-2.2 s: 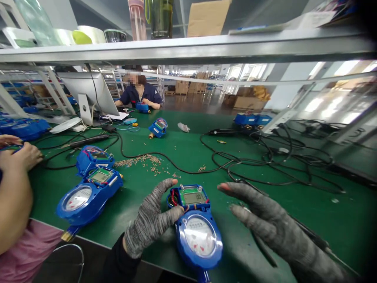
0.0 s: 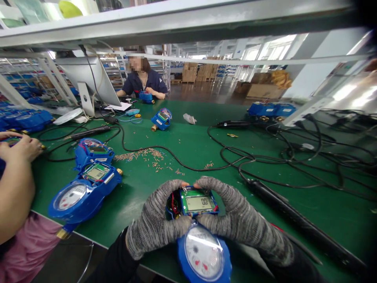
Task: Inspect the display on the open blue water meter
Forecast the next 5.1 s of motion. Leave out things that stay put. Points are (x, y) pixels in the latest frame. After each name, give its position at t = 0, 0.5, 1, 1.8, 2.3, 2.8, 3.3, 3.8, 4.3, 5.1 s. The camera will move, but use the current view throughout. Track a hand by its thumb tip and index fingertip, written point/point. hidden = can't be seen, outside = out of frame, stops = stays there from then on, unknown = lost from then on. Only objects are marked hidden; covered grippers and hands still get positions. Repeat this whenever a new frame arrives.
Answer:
left hand: (191, 221)/(186, 185) (200, 217)/(187, 184) (190, 207)/(188, 189) (189, 206)/(187, 188) (189, 208)/(188, 190) (188, 223)/(185, 185) (170, 217)/(173, 214) (174, 218)/(177, 218) (176, 227)/(184, 220) (178, 223)/(185, 217)
right hand: (201, 211)/(199, 186) (200, 207)/(200, 188) (199, 206)/(197, 184) (194, 208)/(194, 182) (193, 208)/(193, 182) (194, 210)/(195, 188) (192, 211)/(194, 190) (194, 209)/(196, 189) (193, 211)/(195, 190) (195, 212)/(198, 191)

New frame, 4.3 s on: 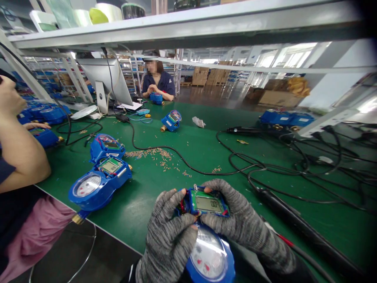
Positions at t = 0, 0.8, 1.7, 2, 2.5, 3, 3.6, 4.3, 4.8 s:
left hand: (186, 224)/(195, 218) (187, 221)/(195, 215) (194, 218)/(188, 204) (201, 218)/(194, 177) (198, 225)/(201, 176) (185, 196)/(187, 197) (184, 194)/(185, 201) (183, 195)/(186, 200) (191, 208)/(187, 183)
right hand: (203, 211)/(206, 192) (204, 213)/(208, 193) (204, 212)/(210, 196) (205, 216)/(211, 200) (204, 214)/(210, 199) (204, 213)/(211, 197) (205, 213)/(209, 199) (206, 213)/(209, 194) unknown

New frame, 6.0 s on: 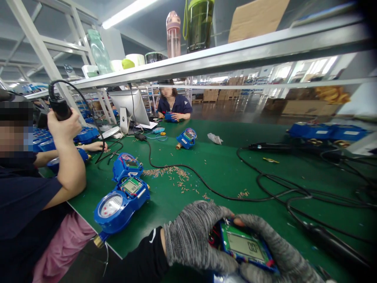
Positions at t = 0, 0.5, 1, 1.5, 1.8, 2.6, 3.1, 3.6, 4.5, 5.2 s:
left hand: (245, 280)/(237, 218) (245, 277)/(241, 226) (234, 272)/(236, 223) (234, 266)/(237, 218) (240, 268)/(237, 220) (239, 267)/(230, 222) (250, 272)/(234, 225) (240, 266)/(228, 223) (242, 265)/(229, 223) (244, 267)/(230, 225)

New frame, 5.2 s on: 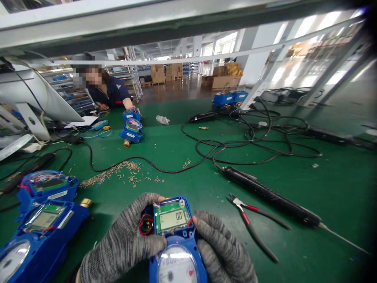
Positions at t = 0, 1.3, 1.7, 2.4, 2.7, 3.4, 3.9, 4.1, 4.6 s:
left hand: (168, 243)/(164, 204) (157, 237)/(161, 230) (159, 260)/(165, 243) (149, 260)/(156, 237) (137, 233)/(131, 213) (151, 271)/(133, 208) (148, 269)/(131, 212) (148, 270)/(130, 212) (153, 246)/(148, 205)
right hand: (206, 247)/(199, 224) (167, 227)/(175, 199) (165, 231)/(173, 200) (167, 240)/(162, 200) (168, 239)/(162, 199) (156, 241)/(159, 204) (164, 238)/(161, 200) (164, 237)/(163, 199) (153, 242)/(151, 205)

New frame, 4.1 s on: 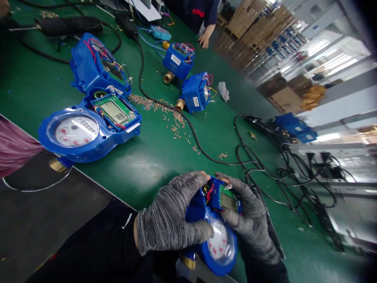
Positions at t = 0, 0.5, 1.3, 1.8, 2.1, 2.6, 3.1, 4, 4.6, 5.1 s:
left hand: (211, 228)/(212, 176) (217, 214)/(224, 181) (236, 216)/(230, 183) (242, 219)/(229, 183) (242, 219)/(224, 180) (246, 219)/(225, 183) (244, 215)/(226, 183) (231, 208)/(229, 168) (224, 207)/(221, 195) (219, 194)/(233, 187)
right hand: (220, 211)/(225, 180) (222, 213)/(223, 182) (233, 218)/(230, 184) (248, 222)/(237, 184) (261, 214)/(244, 185) (254, 219)/(241, 189) (260, 218)/(242, 189) (277, 213)/(251, 188) (262, 198)/(251, 204) (253, 185)/(250, 207)

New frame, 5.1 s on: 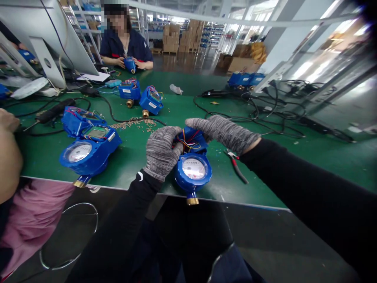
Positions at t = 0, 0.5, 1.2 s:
left hand: (178, 141)/(179, 131) (185, 139)/(186, 132) (173, 139)/(173, 130)
right hand: (184, 122)/(196, 136) (190, 120)/(195, 136) (201, 148)/(193, 140)

